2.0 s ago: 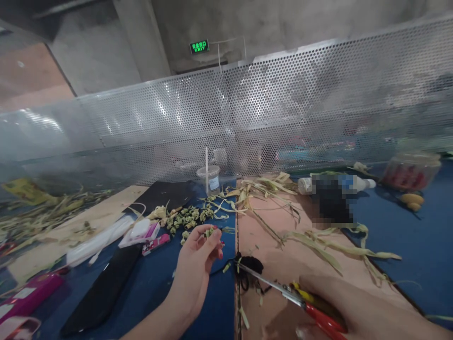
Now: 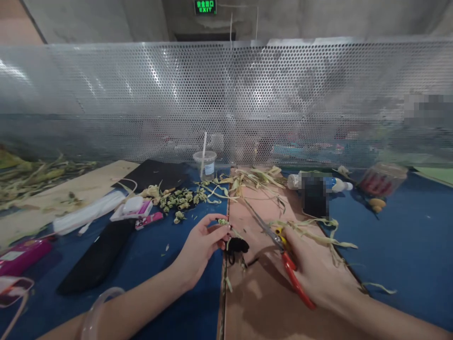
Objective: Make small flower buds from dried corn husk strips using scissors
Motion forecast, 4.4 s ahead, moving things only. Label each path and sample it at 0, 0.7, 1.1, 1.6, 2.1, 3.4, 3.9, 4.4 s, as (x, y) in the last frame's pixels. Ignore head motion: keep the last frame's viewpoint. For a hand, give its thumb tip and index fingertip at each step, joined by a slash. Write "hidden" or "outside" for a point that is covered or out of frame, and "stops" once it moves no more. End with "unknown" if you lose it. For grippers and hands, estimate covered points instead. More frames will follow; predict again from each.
red and yellow handled scissors: (282, 247) (275, 254) (276, 248) (276, 250) (274, 250) (273, 250) stops
left hand: (230, 227)/(227, 222) (227, 225)/(224, 228) (228, 226)/(225, 231) stops

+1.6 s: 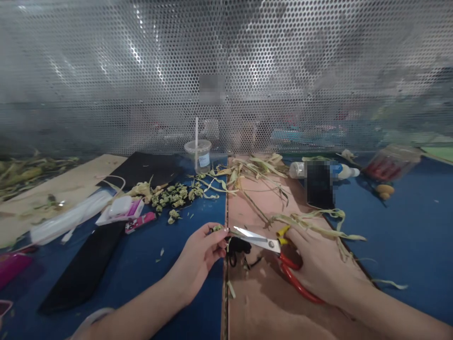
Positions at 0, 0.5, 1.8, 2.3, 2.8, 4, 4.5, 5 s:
right hand: (285, 252)/(291, 249) (287, 250)/(289, 246) (285, 254)/(290, 247) (286, 255)/(289, 247) (287, 256)/(292, 253) (288, 253)/(290, 251) (291, 259)/(293, 254) (291, 260)/(294, 255)

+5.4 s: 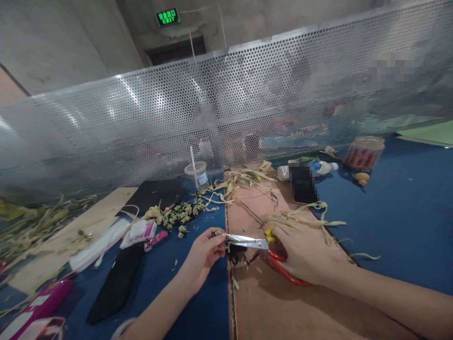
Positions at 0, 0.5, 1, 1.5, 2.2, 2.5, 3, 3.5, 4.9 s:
small corn husk flower bud: (218, 233) (220, 235) (220, 234) (219, 236) (220, 237) (220, 239) (221, 239) (221, 240) (223, 243)
left hand: (225, 237)/(224, 235) (227, 238)/(225, 237) (226, 239)/(225, 237) (226, 239)/(225, 239) (227, 241)/(225, 239) (227, 243)/(226, 240) (228, 243)/(226, 241) (229, 245)/(226, 242) (233, 245)/(228, 244)

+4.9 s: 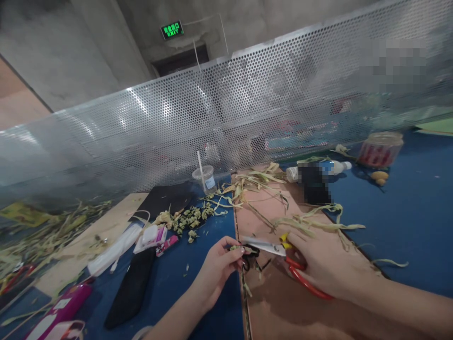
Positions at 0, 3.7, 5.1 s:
red and yellow handled scissors: (285, 252) (297, 229) (286, 245)
right hand: (296, 254)/(297, 254) (312, 238)/(310, 232) (296, 256)/(294, 241)

